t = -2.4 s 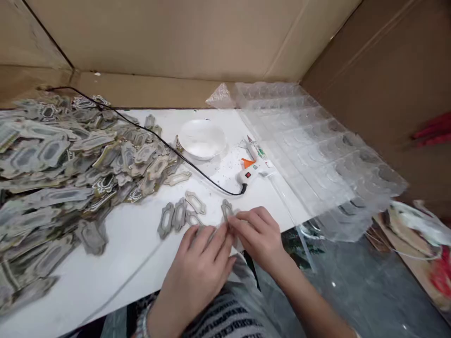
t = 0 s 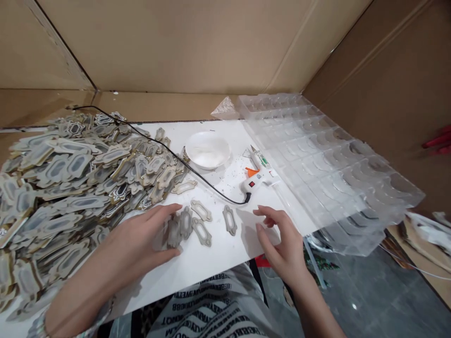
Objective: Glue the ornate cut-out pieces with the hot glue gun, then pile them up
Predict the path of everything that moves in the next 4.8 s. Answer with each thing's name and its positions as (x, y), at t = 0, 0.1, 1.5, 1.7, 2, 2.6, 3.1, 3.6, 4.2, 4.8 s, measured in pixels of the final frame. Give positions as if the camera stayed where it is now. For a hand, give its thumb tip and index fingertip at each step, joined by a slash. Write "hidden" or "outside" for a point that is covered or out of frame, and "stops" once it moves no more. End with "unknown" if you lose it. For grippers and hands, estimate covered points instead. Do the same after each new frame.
white hot glue gun: (259, 175) (259, 175) (259, 175) (259, 175) (259, 175) (303, 125) (248, 183) (258, 177) (219, 207) (218, 207)
ornate cut-out piece: (173, 231) (175, 228) (262, 184) (265, 182) (264, 178) (197, 163) (128, 176) (142, 173) (149, 168) (152, 171)
left hand: (169, 238)/(177, 209) (179, 240)/(178, 207) (279, 193)/(265, 191) (284, 189)/(267, 186) (279, 184)/(266, 182) (208, 172)/(201, 156) (144, 182)/(119, 168) (144, 168)/(142, 158) (152, 168)/(141, 155) (154, 172)/(145, 166)
right hand: (261, 223)/(257, 210) (249, 227)/(245, 216) (272, 188)/(270, 185) (273, 177)/(271, 180) (262, 169)/(263, 173) (271, 137)/(268, 132) (229, 185)/(223, 180) (232, 178)/(226, 178) (218, 187)/(210, 192) (218, 187)/(212, 195)

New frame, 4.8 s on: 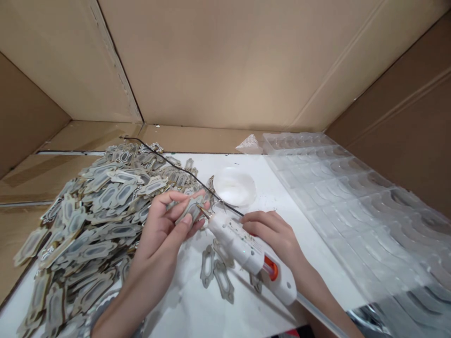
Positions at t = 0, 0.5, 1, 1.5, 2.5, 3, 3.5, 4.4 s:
white hot glue gun: (249, 253) (249, 254) (252, 255) (253, 255) (250, 241) (285, 191) (269, 221) (256, 254)
left hand: (195, 211)/(184, 201) (196, 211)/(182, 202) (196, 211)/(182, 202) (196, 212)/(182, 203) (204, 212)/(182, 197) unknown
right hand: (249, 229)/(241, 237) (250, 230)/(244, 238) (250, 230)/(245, 238) (252, 230)/(245, 240) (253, 228)/(248, 233) (273, 197)/(272, 205) (266, 216)/(258, 220) (250, 241)/(245, 244)

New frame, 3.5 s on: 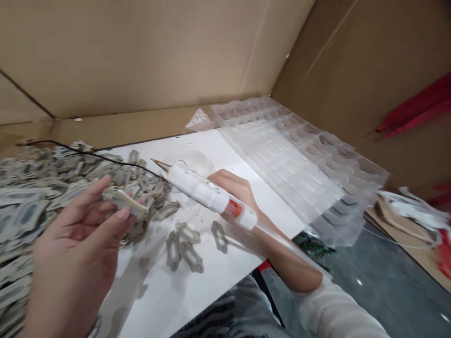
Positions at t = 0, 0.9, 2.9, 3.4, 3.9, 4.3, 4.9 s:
white hot glue gun: (208, 195) (206, 229) (212, 201) (231, 176) (234, 166) (235, 169) (208, 234)
ornate cut-out piece: hidden (117, 210) (30, 199) hidden hidden hidden hidden
ornate cut-out piece: (173, 250) (173, 250) (173, 250) (173, 250) (176, 262) (168, 249) (116, 220)
right hand: (207, 192)/(203, 198) (199, 219)/(197, 224) (216, 200)/(208, 203) (210, 184)/(220, 194) (213, 178)/(215, 179) (211, 179)/(211, 177) (194, 220)/(189, 225)

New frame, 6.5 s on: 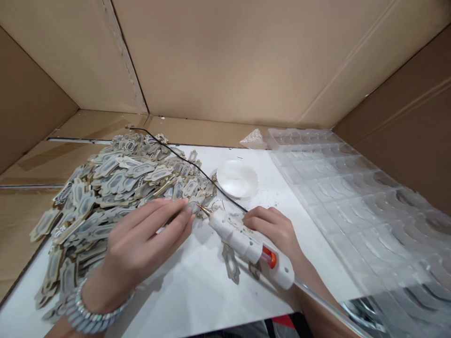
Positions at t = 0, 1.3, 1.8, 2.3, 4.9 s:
white hot glue gun: (249, 245) hidden hidden (290, 228) (261, 245)
ornate cut-out piece: (192, 206) (245, 235) (239, 258) (196, 203) hidden
left hand: (187, 215)/(187, 220) (235, 228)/(222, 224) (239, 241)/(248, 243) (202, 209)/(198, 188) unknown

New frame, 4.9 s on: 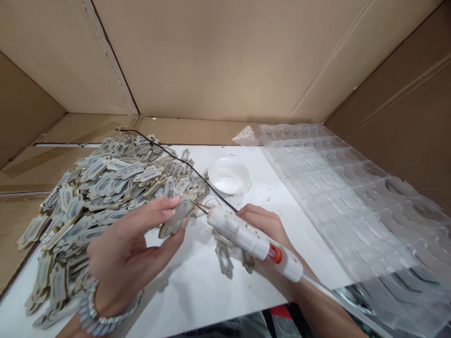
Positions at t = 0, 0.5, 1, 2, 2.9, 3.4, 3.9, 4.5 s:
white hot glue gun: (250, 240) (258, 230) (259, 229) (263, 225) (240, 233) (238, 234) (240, 234) (245, 234)
ornate cut-out piece: (223, 238) (223, 238) (223, 238) (213, 223) (179, 207) stops
right hand: (241, 234)/(233, 240) (245, 229)/(251, 237) (245, 226)/(250, 234) (246, 221)/(249, 227) (240, 230)/(235, 230) stops

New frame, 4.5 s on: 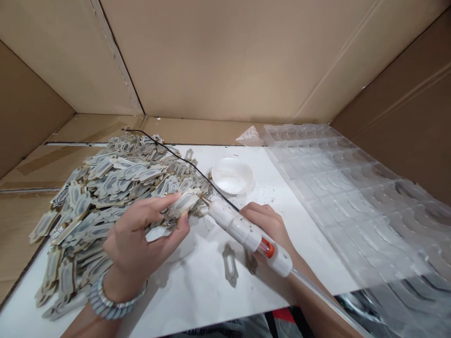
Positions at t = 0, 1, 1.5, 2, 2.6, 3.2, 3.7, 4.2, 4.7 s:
white hot glue gun: (248, 235) (266, 220) (260, 234) (254, 248) (251, 244) (250, 243) (251, 243) (250, 242) (259, 228)
ornate cut-out piece: (183, 204) (229, 235) (221, 243) (172, 214) (175, 218) (174, 217) (174, 216) (171, 211) (170, 209)
left hand: (183, 212)/(161, 233) (212, 229)/(209, 221) (213, 250)/(222, 231) (186, 221)/(174, 204) (187, 221)/(177, 208) (187, 220)/(177, 208) (186, 219)/(176, 207) (184, 217)/(171, 204) (184, 215)/(163, 204)
right hand: (243, 230)/(239, 230) (234, 238)/(232, 222) unknown

